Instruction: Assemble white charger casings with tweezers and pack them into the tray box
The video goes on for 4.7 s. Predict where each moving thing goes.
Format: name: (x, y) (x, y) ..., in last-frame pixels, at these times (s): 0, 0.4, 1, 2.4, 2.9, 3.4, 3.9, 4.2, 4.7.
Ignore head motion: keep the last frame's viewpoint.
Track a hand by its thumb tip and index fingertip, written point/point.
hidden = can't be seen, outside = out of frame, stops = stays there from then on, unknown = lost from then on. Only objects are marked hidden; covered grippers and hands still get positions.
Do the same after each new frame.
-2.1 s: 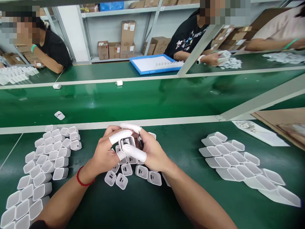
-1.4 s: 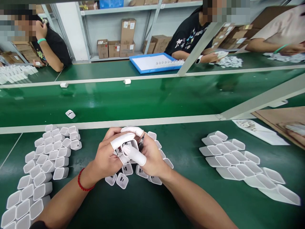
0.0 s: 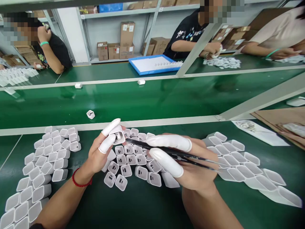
white charger casing: (118, 135) (118, 133) (120, 135) (119, 142) (120, 145) (115, 136) (115, 135) (118, 135) (121, 135)
black tweezers: (175, 155) (146, 169) (135, 167) hidden (152, 171) (147, 151) hidden hidden hidden
left hand: (113, 135)/(118, 121) (117, 138)/(120, 122) (120, 140)/(124, 126) (115, 141)/(122, 129) (114, 143)/(122, 130) (110, 145)/(119, 129) (110, 144)/(117, 125) (112, 144)/(119, 126) (116, 140)/(121, 125)
right hand: (150, 149)/(150, 143) (146, 159)/(133, 152) (133, 159)/(125, 155) (141, 157)/(127, 140) (140, 157)/(126, 139) (142, 155)/(134, 143) (146, 157)/(143, 168) (147, 157)/(143, 169) (150, 158)/(144, 170)

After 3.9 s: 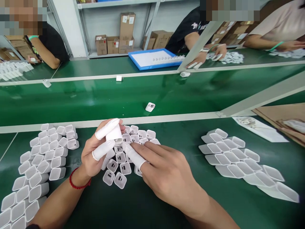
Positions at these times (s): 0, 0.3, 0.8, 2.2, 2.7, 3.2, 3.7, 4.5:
white charger casing: (114, 133) (125, 133) (135, 133) (140, 133) (129, 133) hidden (144, 117) (157, 102)
black tweezers: hidden hidden hidden hidden hidden (144, 129) (152, 122) (159, 99)
left hand: (109, 142)/(116, 122) (111, 142)/(118, 124) (114, 139)/(120, 122) (119, 139)/(123, 124) (112, 126)/(120, 120) (112, 127)/(125, 127) (109, 131)/(131, 129) (139, 167)/(143, 160)
right hand: (147, 156)/(143, 168) (148, 156)/(144, 169) (151, 157)/(145, 169) (150, 156)/(145, 169) (164, 145)/(150, 137) (131, 131)/(128, 122) (143, 113)/(139, 120) (150, 99)/(153, 98)

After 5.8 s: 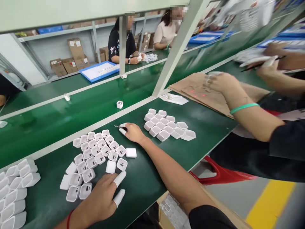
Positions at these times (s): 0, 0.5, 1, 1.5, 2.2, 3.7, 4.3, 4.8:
black tweezers: (122, 128) (122, 129) (124, 130) (131, 146) (122, 132) (123, 125) (123, 125) (134, 125)
white charger casing: (111, 167) (110, 167) (108, 168) (104, 170) stops
white charger casing: (131, 153) (131, 153) (131, 153) (130, 154) (118, 140) stops
left hand: (118, 190)/(125, 175) (101, 179)/(104, 185) (99, 174)/(103, 179) (103, 176)/(110, 169) (129, 208)/(134, 205) (126, 201)/(138, 199) (127, 200)/(135, 201) (128, 199)/(136, 200)
right hand: (121, 129)/(121, 129) (121, 130)/(123, 131) (123, 133)/(121, 131) (134, 161)/(122, 148) (116, 138)/(121, 139) (121, 128)/(120, 123) (120, 125)/(119, 127) (130, 120)/(127, 118)

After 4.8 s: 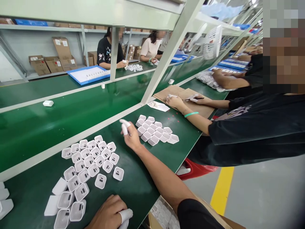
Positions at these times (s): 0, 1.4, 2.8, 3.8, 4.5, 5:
black tweezers: (128, 131) (118, 136) (119, 130) (119, 127) (118, 130) (117, 129)
left hand: (126, 211)/(134, 212) (124, 224)/(130, 217) outside/(129, 221) (122, 228)/(130, 219) stops
right hand: (124, 126)/(121, 123) (112, 136)/(112, 135) (119, 130)/(119, 137) (118, 128)/(116, 126) (116, 129)/(115, 128) (115, 130)/(114, 128)

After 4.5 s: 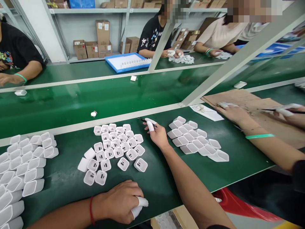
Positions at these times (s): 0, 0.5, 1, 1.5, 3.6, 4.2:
black tweezers: (148, 123) (148, 122) (147, 123) (146, 124) (156, 128) (156, 129)
left hand: (137, 209)/(145, 206) (136, 210)/(146, 206) (136, 210)/(145, 206) (137, 211)/(145, 206) (143, 215)/(144, 210) (135, 204)/(146, 207)
right hand: (147, 122)/(145, 120) (147, 123)/(144, 120) (146, 123)/(144, 121) (146, 124)/(143, 122) (153, 121)/(147, 125) (147, 122)/(143, 124)

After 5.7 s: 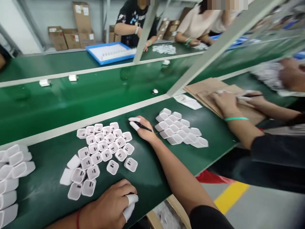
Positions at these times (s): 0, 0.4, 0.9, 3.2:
black tweezers: (142, 126) (141, 126) (138, 119) (178, 165)
left hand: (130, 204)/(140, 204) (129, 204)/(140, 205) (132, 200)/(146, 202) (148, 213)/(145, 196)
right hand: (131, 122)/(129, 120) (133, 123)/(129, 120) (135, 119)/(134, 117) (180, 157)/(178, 149)

